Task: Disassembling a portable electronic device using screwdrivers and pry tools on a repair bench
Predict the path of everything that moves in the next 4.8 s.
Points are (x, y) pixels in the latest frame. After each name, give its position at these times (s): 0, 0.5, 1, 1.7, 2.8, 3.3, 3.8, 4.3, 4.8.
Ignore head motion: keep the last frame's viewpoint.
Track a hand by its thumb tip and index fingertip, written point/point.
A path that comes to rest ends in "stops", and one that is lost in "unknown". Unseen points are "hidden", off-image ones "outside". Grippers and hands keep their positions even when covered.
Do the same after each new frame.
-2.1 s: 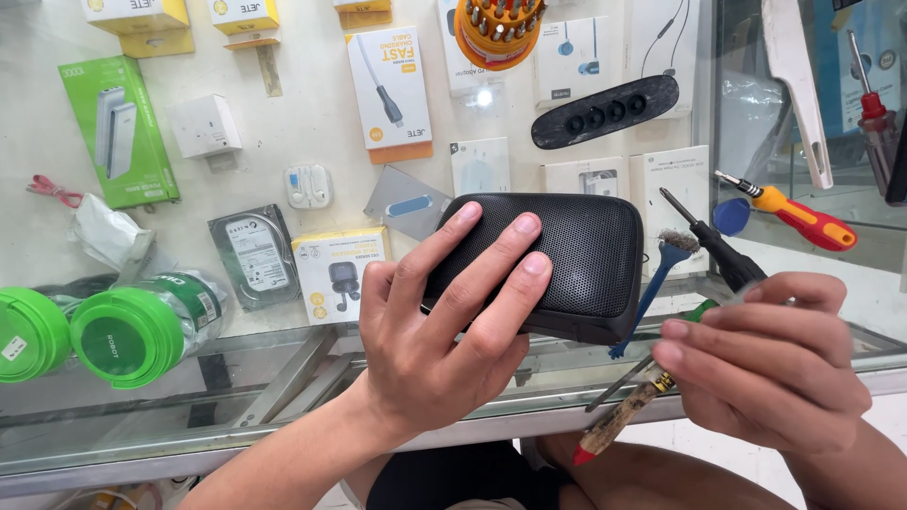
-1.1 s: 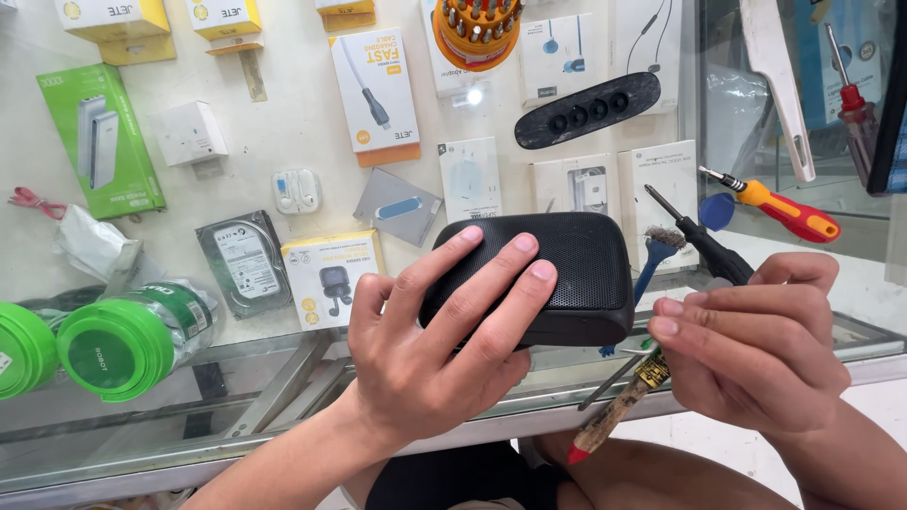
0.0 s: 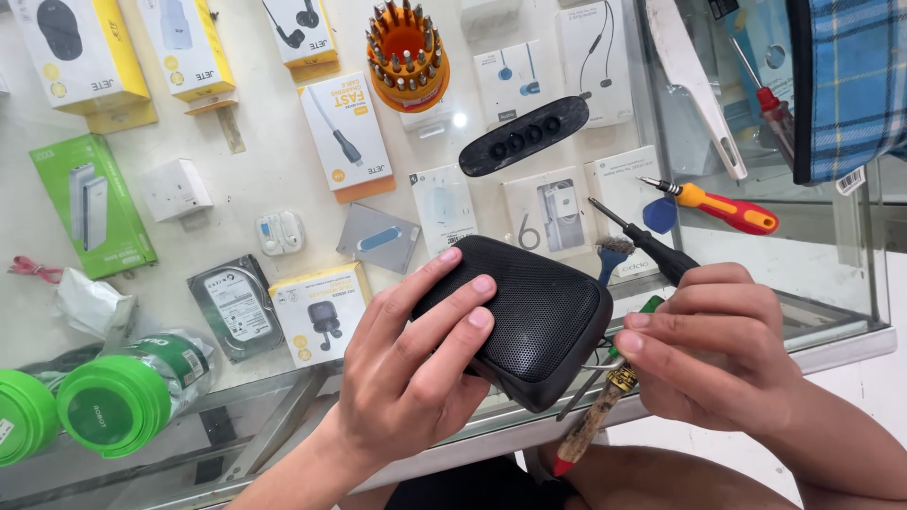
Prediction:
black portable speaker: (513, 320) (515, 320) (482, 337) (470, 326) (482, 309) (470, 306) (485, 335) (455, 340) (465, 383)
curved metal tweezers: (621, 354) (620, 354) (636, 359) (609, 368) (625, 358) (630, 356) (635, 356) (602, 370) (563, 404)
left hand: (466, 350)/(479, 321) (485, 363)/(488, 324) (479, 414)/(474, 332) (485, 375)/(458, 338) (481, 337)/(455, 280) (499, 418)/(442, 232) (455, 363)/(446, 296) (465, 374)/(429, 352) (485, 400)/(491, 320)
right hand: (635, 332)/(629, 335) (629, 319)/(626, 328) (646, 349)/(639, 330) (617, 340)/(612, 346) (624, 340)/(625, 334) (631, 339)/(632, 336) (636, 341)/(636, 333) (599, 349)/(605, 348) (572, 371)/(576, 373)

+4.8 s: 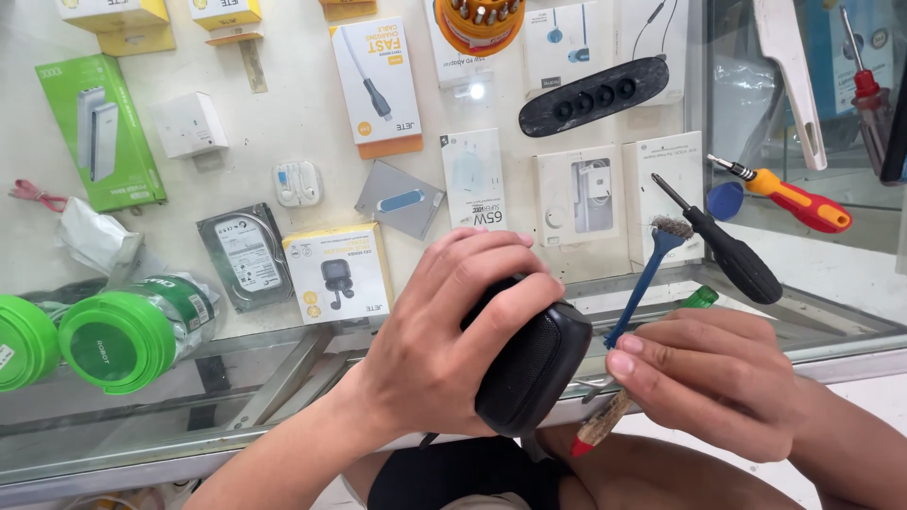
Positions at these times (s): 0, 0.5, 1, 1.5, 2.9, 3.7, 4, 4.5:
black portable speaker: (524, 354) (529, 340) (529, 338) (528, 336) (526, 334) (516, 338) (515, 339) (509, 339)
curved metal tweezers: (609, 387) (605, 379) (606, 372) (605, 372) (605, 368) (604, 377) (594, 389) (586, 391)
left hand: (548, 375)/(556, 290) (530, 324)/(547, 279) (589, 340)/(530, 276) (607, 352)/(521, 275) (586, 345)/(514, 274) (605, 362)/(510, 289) (603, 366)/(507, 292) (607, 373)/(500, 292)
right hand: (620, 354)/(629, 356) (614, 352)/(622, 361) (609, 351)/(621, 352) (609, 348)/(622, 351) (608, 345)/(623, 345) (608, 398)/(616, 361) (604, 391)/(607, 379) (586, 385)/(603, 373)

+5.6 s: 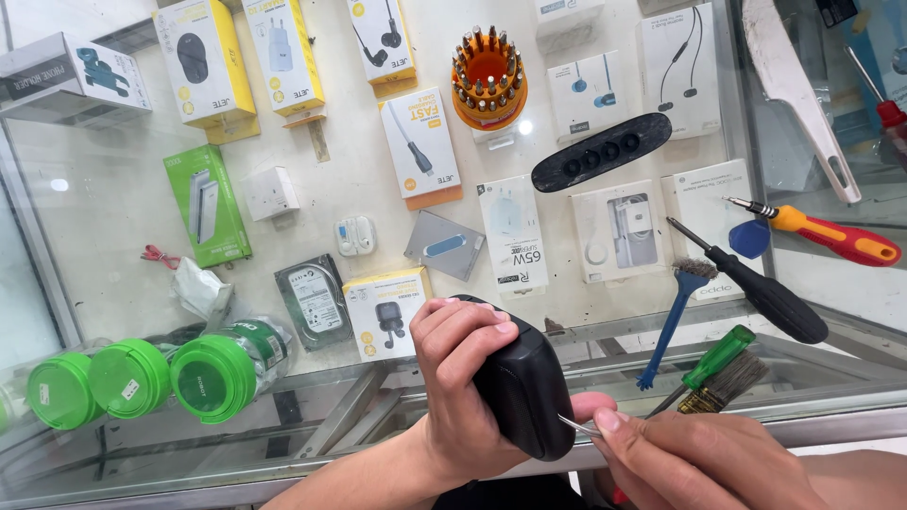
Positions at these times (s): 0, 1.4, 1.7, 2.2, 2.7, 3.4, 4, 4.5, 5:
curved metal tweezers: (601, 433) (602, 407) (596, 404) (600, 411) (634, 409) (625, 415) (610, 422) (604, 424) (611, 416)
left hand: (612, 414)/(505, 334) (581, 403)/(494, 322) (572, 393)/(488, 322) (578, 401)/(497, 327) (585, 402)/(506, 335) (571, 396)/(512, 342) (585, 399)/(514, 341) (586, 403)/(512, 342) (585, 401)/(519, 340)
right hand: (601, 429)/(612, 409) (599, 426)/(594, 427) (599, 423)/(590, 417) (596, 419)/(583, 389) (610, 416)/(587, 394) (616, 414)/(588, 401) (599, 424)/(584, 406) (608, 416)/(585, 399) (610, 455)/(593, 394)

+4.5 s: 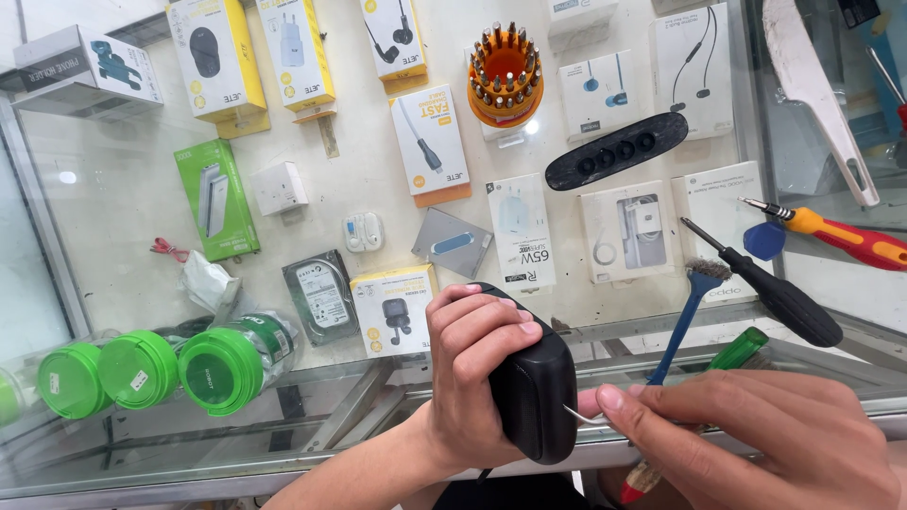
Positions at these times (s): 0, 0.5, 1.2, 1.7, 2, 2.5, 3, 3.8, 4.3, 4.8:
black portable speaker: (529, 380) (533, 380) (515, 377) (519, 365) (531, 362) (534, 357) (532, 350) (523, 375) (531, 369) (531, 359)
curved metal tweezers: (618, 419) (625, 412) (703, 329) (680, 249) (683, 234) stops
blue plastic pry pick: (764, 241) (764, 241) (764, 241) (764, 241) (764, 241) (771, 240) (764, 248) (619, 412) stops
left hand: (600, 399)/(527, 335) (600, 396)/(534, 334) (610, 413)/(509, 314) (574, 405)/(508, 301) (595, 418)/(509, 304) (605, 409)/(469, 226) (600, 408)/(535, 278) (538, 424)/(518, 288) (549, 415)/(518, 288) (546, 400)/(512, 277)
right hand: (624, 410)/(601, 394) (625, 450)/(608, 389) (665, 347)/(636, 297) (670, 272)/(686, 225) outside (777, 254)/(767, 227) (759, 265)/(758, 229) (618, 425)/(617, 405) (617, 418)/(625, 396) (617, 418)/(629, 394)

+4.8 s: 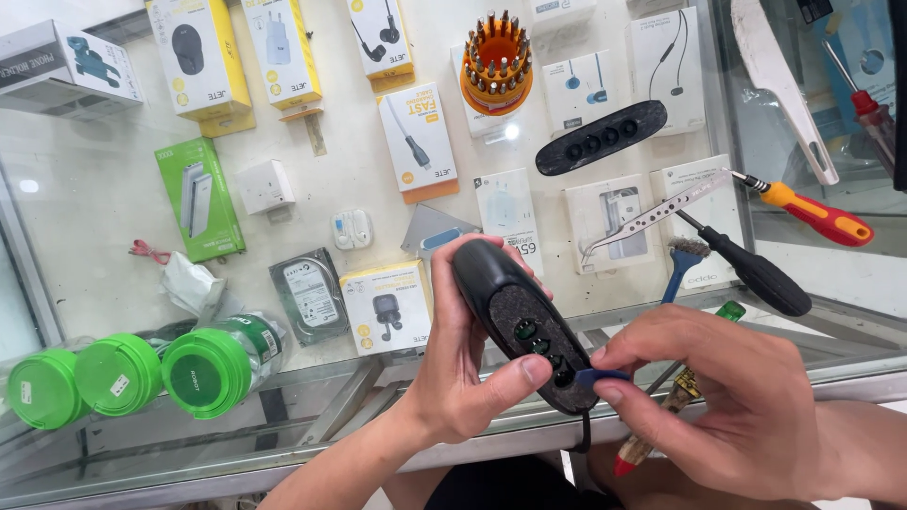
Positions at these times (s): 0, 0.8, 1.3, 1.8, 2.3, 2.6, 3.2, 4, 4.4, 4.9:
black portable speaker: (524, 326) (532, 326) (546, 346) (553, 356) (577, 371) (570, 372) (571, 371) (567, 349) (561, 346) (559, 346)
blue plastic pry pick: (601, 377) (643, 364) (641, 358) (634, 372) (643, 378) (647, 397) (645, 394) (616, 348) (607, 336) (613, 349)
left hand: (540, 359)/(504, 252) (557, 378)/(492, 254) (590, 431)/(504, 290) (602, 432)/(518, 313) (579, 412)/(556, 347) (574, 412)/(551, 352) (578, 413)/(551, 353) (572, 366)/(537, 347) (572, 375)/(534, 344) (579, 381)/(533, 338)
right hand: (605, 382)/(616, 359) (648, 363)/(644, 348) (644, 355)/(666, 341) (657, 378)/(660, 359) (674, 449)/(659, 367) (662, 453)/(658, 386) (679, 400)/(664, 380) (667, 353)/(636, 341) (636, 329)/(628, 337) (646, 338)/(630, 335)

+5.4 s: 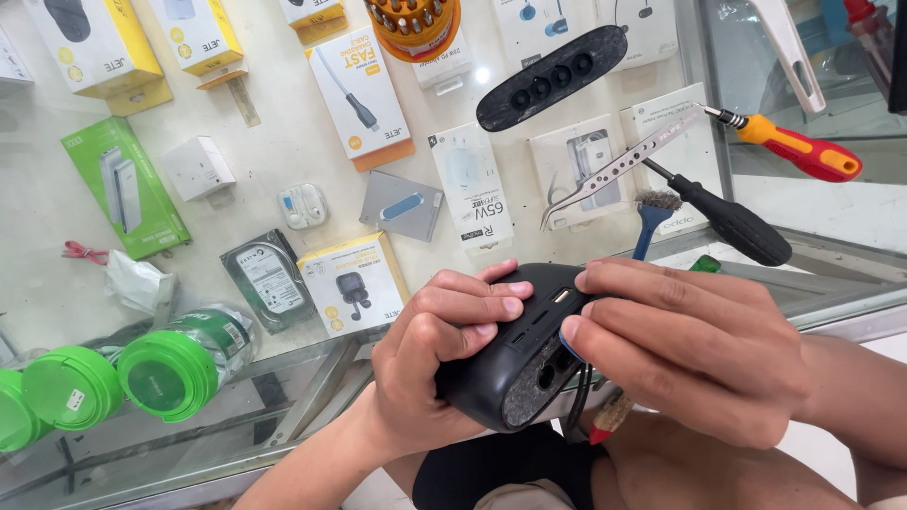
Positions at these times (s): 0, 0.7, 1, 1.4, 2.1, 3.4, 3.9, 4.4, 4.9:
blue plastic pry pick: (570, 340) (554, 319) (567, 322) (571, 326) hidden (582, 326) (592, 308) (600, 297) hidden
left hand: (531, 380)/(480, 350) (534, 379)/(471, 344) (532, 382)/(481, 347) (538, 393)/(490, 346) (530, 376)/(469, 333) (543, 369)/(545, 310) (543, 372)/(537, 305) (541, 366)/(535, 301) (536, 374)/(538, 310)
right hand: (609, 342)/(582, 331) (595, 295)/(574, 318) (588, 311)/(567, 319) (581, 323)/(564, 315) (607, 333)/(578, 323) (635, 341)/(612, 316) (648, 316)/(622, 296) (644, 293)/(616, 287) (667, 296)/(608, 311)

